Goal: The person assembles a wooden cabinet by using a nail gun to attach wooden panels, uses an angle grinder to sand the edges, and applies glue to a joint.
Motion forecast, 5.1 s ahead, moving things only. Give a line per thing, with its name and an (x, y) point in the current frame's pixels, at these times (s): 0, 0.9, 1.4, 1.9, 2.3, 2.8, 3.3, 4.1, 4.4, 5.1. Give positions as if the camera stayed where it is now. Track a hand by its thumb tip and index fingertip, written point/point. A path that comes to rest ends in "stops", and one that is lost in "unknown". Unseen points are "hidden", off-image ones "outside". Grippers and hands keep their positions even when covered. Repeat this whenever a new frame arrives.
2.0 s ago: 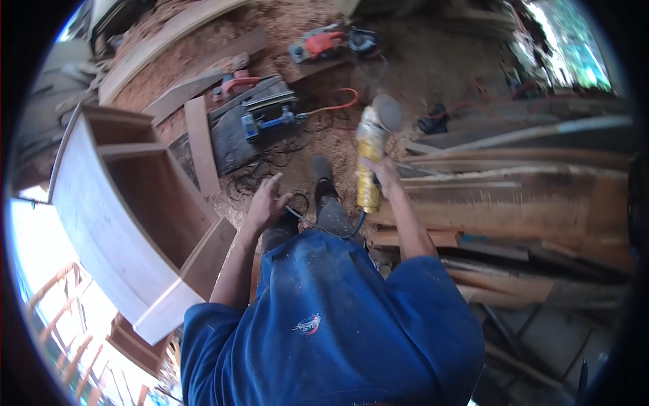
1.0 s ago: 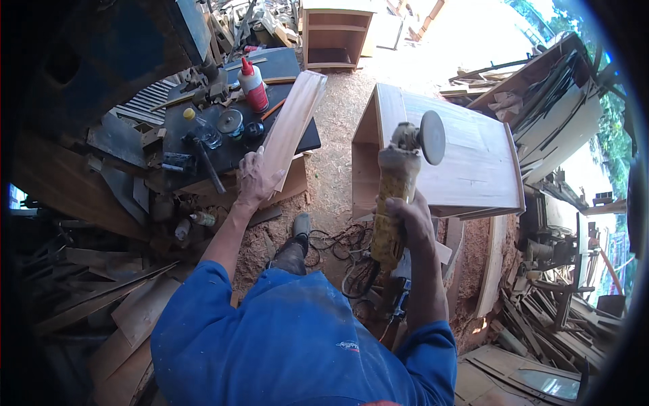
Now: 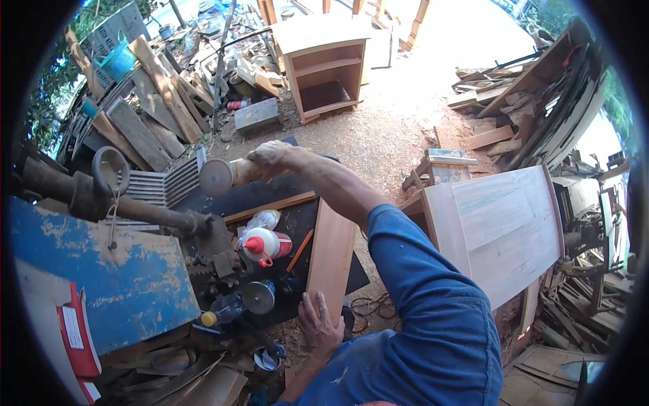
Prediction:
yellow angle grinder: (241, 172) (236, 180) (257, 174) stops
pale wooden cabinet frame: (487, 231) (487, 231) (487, 231) (479, 240) (477, 236) (474, 241) (479, 233) (465, 218) (465, 216) (472, 210)
left hand: (343, 320)/(321, 294) (337, 317)/(317, 294) (373, 329)/(364, 303) (441, 326)/(430, 301) (428, 302)/(423, 292) (422, 304)/(410, 298) (423, 301)/(413, 296) (433, 281)/(424, 275) (427, 281)/(413, 269) (434, 184)/(411, 163)
right hand: (268, 180)/(256, 164) (264, 190)/(249, 173) (324, 163)/(316, 145) (535, 291)/(534, 285) (471, 312)/(472, 308) (446, 303)/(452, 289) (471, 293)/(474, 285) (511, 285)/(506, 272) (514, 277)/(508, 266) (518, 255)/(513, 247)

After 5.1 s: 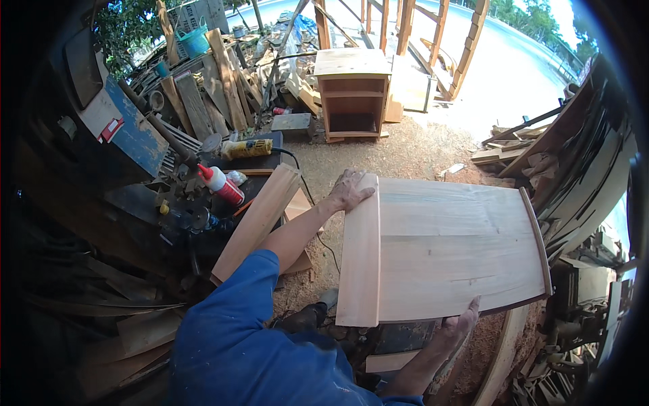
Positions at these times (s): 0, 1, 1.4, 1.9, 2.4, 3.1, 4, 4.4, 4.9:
pale wooden cabinet frame: (441, 249) (446, 242) (445, 252) (454, 271) (447, 271) (448, 258) (452, 270) (448, 270) (450, 276)
left hand: (373, 191)/(360, 171) (334, 245)/(338, 251) (338, 282)/(342, 291) (364, 309)/(365, 323) (367, 318)/(369, 332) (390, 188)/(385, 177) (434, 231)/(439, 203) (467, 218)/(458, 217) (492, 221)/(482, 230)
right hand: (467, 301)/(466, 293) (479, 197)/(476, 202) (446, 203)/(448, 202) (435, 243)/(443, 239) (403, 261)/(413, 256) (392, 267)/(406, 259) (456, 358)/(464, 373) (469, 357)/(463, 367) (475, 362)/(470, 360)

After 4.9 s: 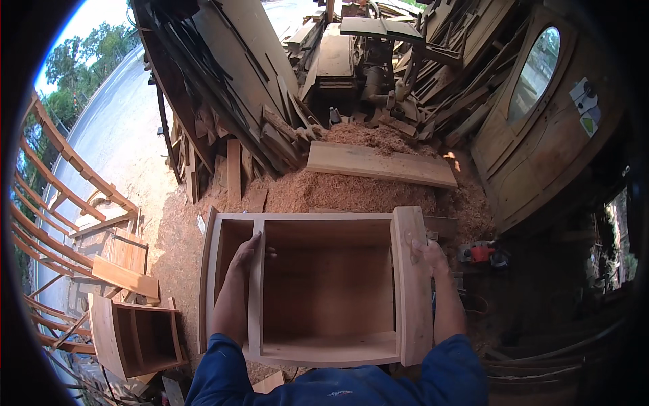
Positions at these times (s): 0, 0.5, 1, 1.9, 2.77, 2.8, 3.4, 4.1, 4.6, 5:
pale wooden cabinet frame: (319, 287) (316, 287) (317, 252) (320, 251) (309, 287) (309, 290) (312, 285) (313, 271) stops
left hand: (257, 231)/(267, 240) (248, 233)/(257, 248) (229, 223)/(249, 238) (235, 294)/(249, 297) (270, 357)/(271, 338) (268, 358)/(270, 339) (240, 353)/(243, 344) (222, 315)/(229, 312) (218, 306)/(223, 302) (215, 306)/(217, 303)
right hand: (416, 238)/(412, 240) (426, 226)/(423, 232) (464, 227)/(455, 229) (468, 282)/(454, 270) (449, 297)/(440, 296) (448, 296)/(439, 295) (427, 207)/(437, 212) (439, 213)/(447, 220) (439, 218)/(443, 224) (429, 294)/(432, 287)

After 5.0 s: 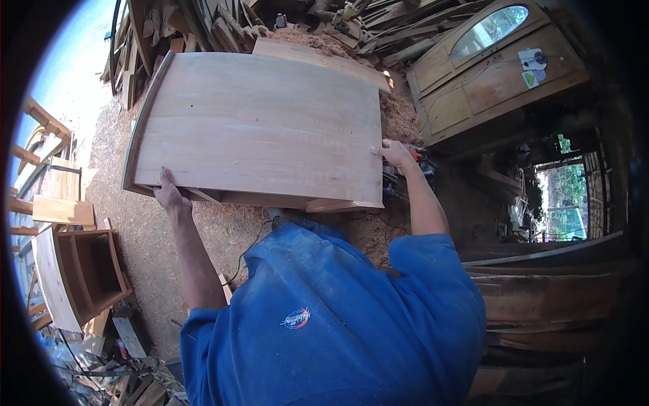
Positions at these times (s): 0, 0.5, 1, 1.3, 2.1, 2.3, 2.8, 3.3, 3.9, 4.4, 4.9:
pale wooden cabinet frame: (259, 132) (278, 134) (281, 141) (280, 139) (263, 142) stops
red and white glue bottle: (255, 400) (255, 400) (255, 400) (255, 400) outside (239, 399) (236, 393) (285, 302) (432, 190) (401, 103) (384, 117)
left hand: (162, 167)/(162, 170) (229, 202)/(228, 205) (331, 200)/(310, 192) (337, 202)/(313, 194) (261, 400)/outside (232, 386)/outside (229, 389)/outside (296, 339)/(280, 319) (413, 173)/(406, 163) (398, 192)/(371, 177) (384, 194)/(369, 187)
right hand: (371, 148)/(372, 146) (368, 199)/(357, 182) (368, 204)/(351, 198) (368, 201)/(362, 198) (367, 158)/(358, 148) (361, 208)/(354, 201) (368, 225)/(361, 217) (354, 262)/(342, 247) (437, 186)/(453, 173) (422, 105)/(400, 96) (407, 116)/(385, 108)

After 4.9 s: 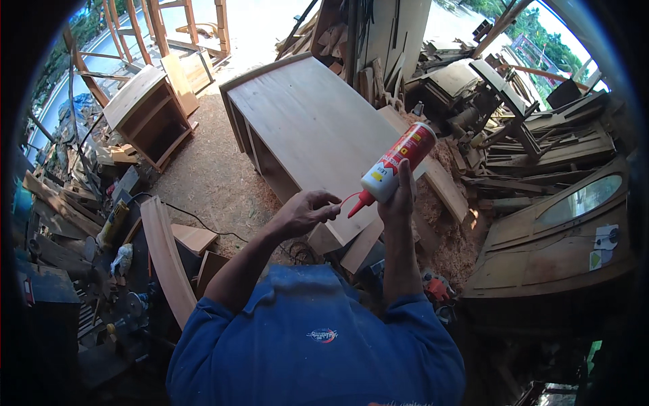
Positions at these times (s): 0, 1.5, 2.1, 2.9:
red and white glue bottle: (396, 165) (371, 178) (364, 176) (363, 176)
left hand: (339, 208)/(338, 205) (315, 226)/(311, 216) (319, 226)/(320, 216) (316, 224)/(317, 216)
right hand: (406, 162)/(398, 155) (360, 181)/(376, 159) (353, 178)/(363, 163) (351, 176)/(362, 164)

